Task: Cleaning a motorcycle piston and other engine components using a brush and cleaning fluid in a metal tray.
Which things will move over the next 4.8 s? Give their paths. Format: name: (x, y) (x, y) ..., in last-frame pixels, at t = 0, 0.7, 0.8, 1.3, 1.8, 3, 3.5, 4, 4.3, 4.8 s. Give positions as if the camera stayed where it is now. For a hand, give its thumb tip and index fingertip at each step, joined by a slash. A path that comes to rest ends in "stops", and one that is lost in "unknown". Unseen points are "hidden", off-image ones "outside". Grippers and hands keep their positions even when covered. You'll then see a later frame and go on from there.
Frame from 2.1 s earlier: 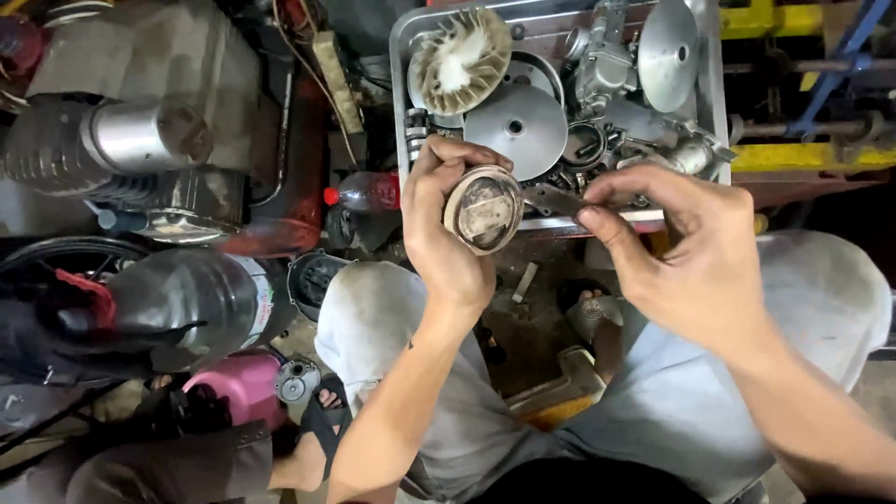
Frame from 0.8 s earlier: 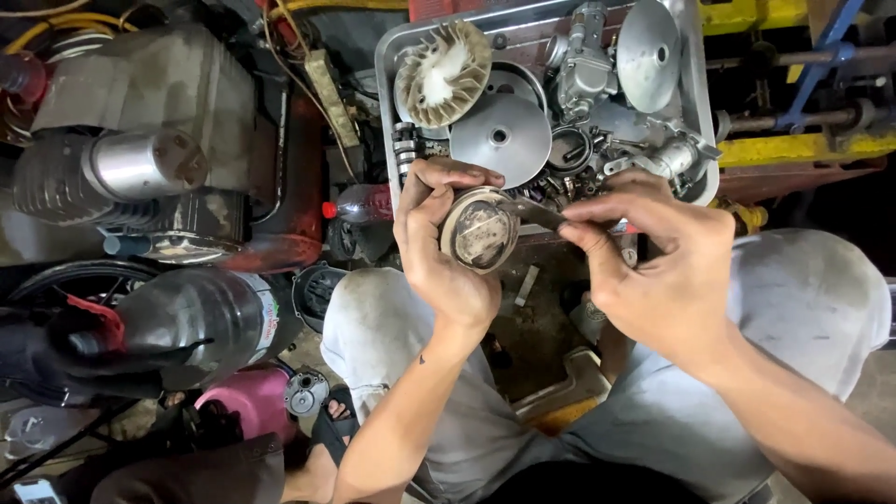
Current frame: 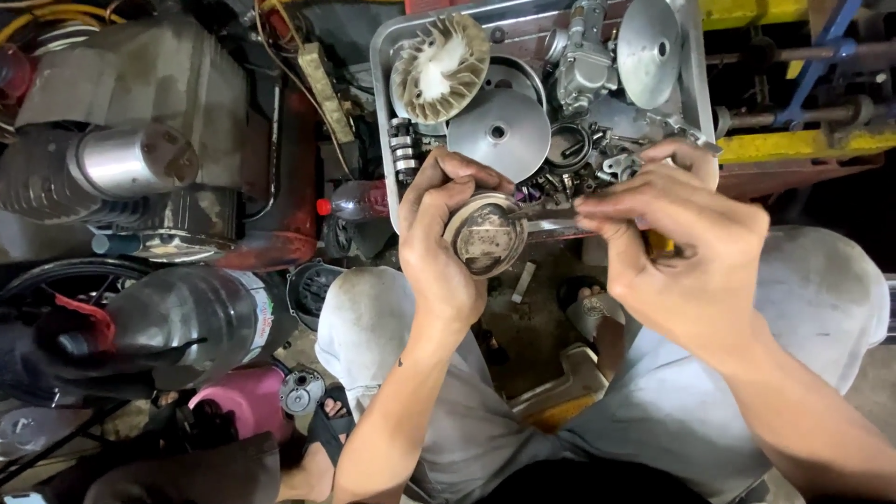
round metal piston: (487, 234) (473, 228) (473, 228) (479, 230) (490, 234) (550, 174) (564, 166) (576, 160) stops
thin metal scraper blade: (546, 214) (530, 238) (540, 231) (539, 234) (546, 228) (744, 99) hidden hidden hidden hidden
left hand: (465, 186)/(481, 190) (448, 183)/(462, 188) (446, 182)/(460, 187) (457, 183)/(470, 188) (474, 183)/(479, 190) (575, 192)/(551, 145) (602, 174)/(621, 131) (600, 280)/(594, 278) (525, 288)/(513, 269) (531, 261)/(526, 257)
right hand: (604, 207)/(584, 225) (584, 236)/(566, 250) (586, 227)/(570, 245) (600, 233)/(570, 251) (584, 236)/(575, 252) (741, 132)/(740, 111) (757, 127)/(773, 148) (721, 177)/(723, 138) (659, 193)/(653, 170) (604, 170)/(599, 163)

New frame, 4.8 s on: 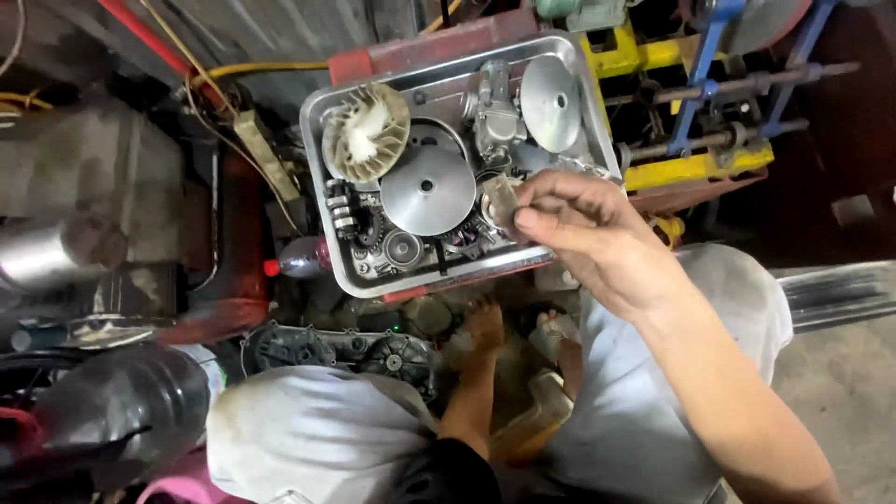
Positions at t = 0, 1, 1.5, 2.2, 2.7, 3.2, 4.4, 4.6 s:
thin metal scraper blade: hidden (575, 201) (537, 270) (531, 289) (507, 288) (508, 278) hidden hidden
long beige plastic blade case: (498, 320) (529, 326) (466, 267) (446, 252) (459, 256) (469, 257) (410, 196) (414, 203)
left hand: (493, 297)/(488, 294) (513, 355)/(517, 354) (479, 282)/(477, 264) (396, 246)/(409, 235) (418, 250)/(425, 244) (425, 247)/(444, 246) (354, 206)/(395, 192) (366, 212)/(395, 198)
right hand: (522, 222)/(517, 216) (611, 200)/(586, 185) (575, 254)/(573, 247) (575, 295)/(576, 287) (524, 295)/(514, 293) (502, 293)/(517, 257) (500, 354)/(502, 358) (491, 326)/(493, 338)

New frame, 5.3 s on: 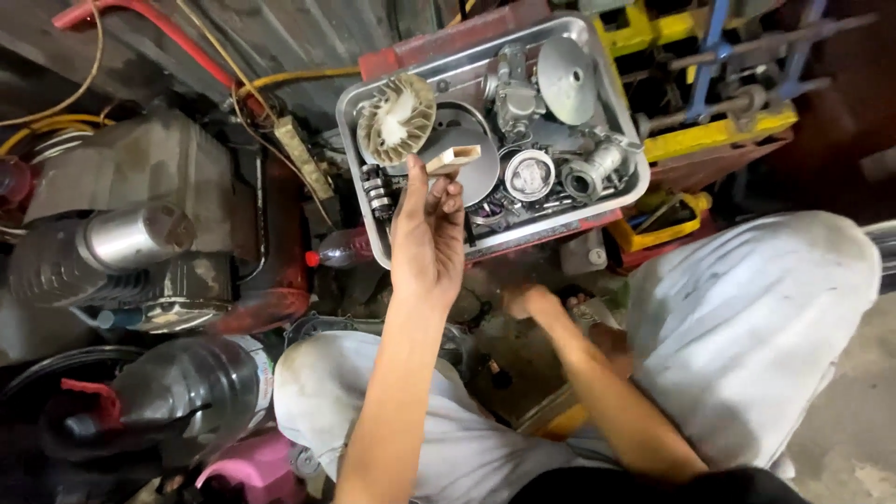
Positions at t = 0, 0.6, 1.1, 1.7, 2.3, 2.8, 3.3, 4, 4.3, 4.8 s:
round metal piston: (529, 175) (529, 175) (529, 175) (529, 175) (529, 175) hidden hidden (474, 255) (596, 202) (726, 303)
long beige plastic blade case: (452, 158) (442, 168) (424, 180) (441, 180) hidden hidden hidden hidden hidden (556, 104)
left hand: (411, 164)/(434, 161) (403, 173)/(402, 173) (385, 184)/(379, 183) (416, 183)/(397, 185) (509, 208)/(504, 179) unknown
right hand: (504, 296)/(513, 309) (497, 156)/(501, 144) (484, 159)/(489, 159) (494, 158)/(499, 149) unknown

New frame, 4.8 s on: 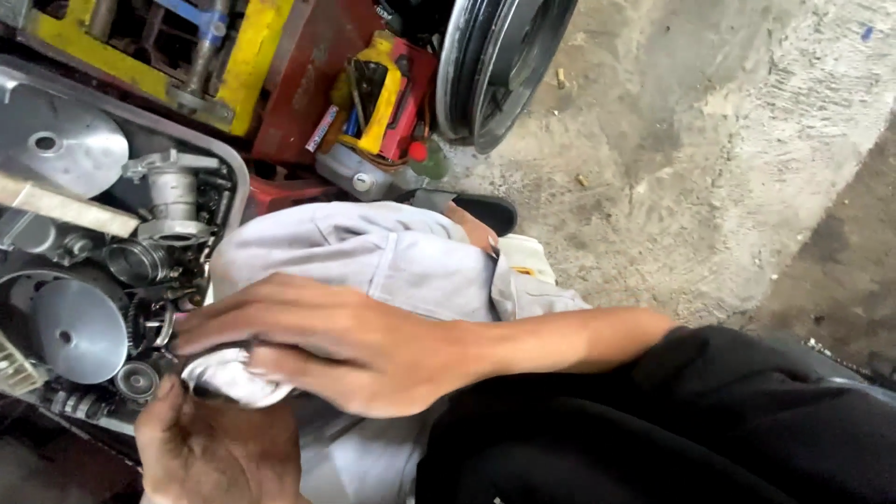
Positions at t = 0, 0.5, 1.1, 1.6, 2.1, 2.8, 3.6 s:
round metal piston: (235, 375) (107, 398) (10, 460) (64, 475) (2, 436) (70, 416) (88, 405)
red-capped clear bottle of green fluid: (427, 160) (426, 177) (425, 188) outside outside outside outside
left hand: (170, 387)/(197, 340) (53, 445)/(75, 372) outside outside/(10, 459) outside (4, 435)/(19, 390) (18, 421)/(37, 383)
right hand: (258, 361)/(186, 347) (439, 154)/(415, 162) (400, 157)/(400, 180) outside outside outside outside

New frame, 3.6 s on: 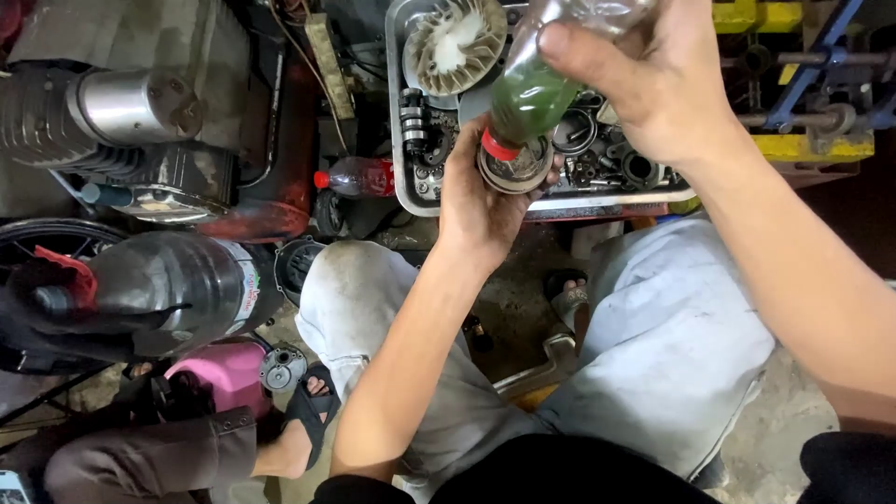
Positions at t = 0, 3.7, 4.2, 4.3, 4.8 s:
round metal piston: (514, 161) (474, 188) (470, 175) (476, 174) (471, 184)
red-capped clear bottle of green fluid: (549, 67) hidden (555, 284) stops
left hand: (490, 115)/(532, 119) (443, 154)/(484, 159) (450, 137)/(494, 141) (454, 142)/(495, 142) (452, 150)/(490, 143)
right hand: (549, 42)/outside (715, 318)/(708, 285) (477, 325)/(474, 319) (472, 329)/(473, 321) (470, 320)/(475, 317)

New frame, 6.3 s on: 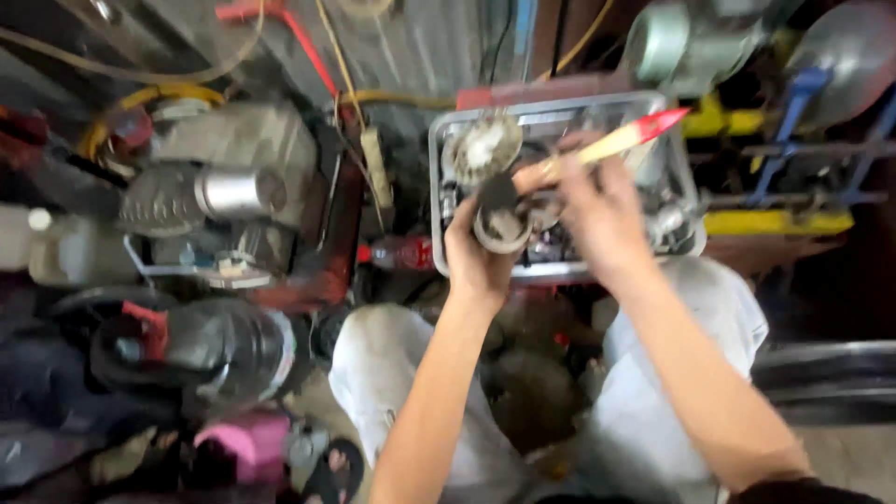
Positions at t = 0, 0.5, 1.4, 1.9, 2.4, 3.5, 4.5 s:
round metal piston: (503, 224) (515, 227) (527, 246) (518, 233) (527, 242) (522, 240) (533, 245)
paintbrush with red-tipped wooden handle: (581, 154) (614, 185) (605, 209) (606, 215) (633, 193) (610, 209) (630, 206)
left hand: (478, 195)/(504, 186) (492, 196)/(510, 196) (506, 211)/(529, 218) (506, 211)/(525, 216) (509, 218)/(532, 217) (510, 212)/(528, 219) (510, 214)/(524, 226)
right hand: (564, 157)/(563, 148) (545, 195)/(569, 182) (534, 216)/(546, 211) (565, 235)/(555, 225) (580, 216)/(577, 204) (541, 222)/(546, 233) (569, 211)/(571, 201)

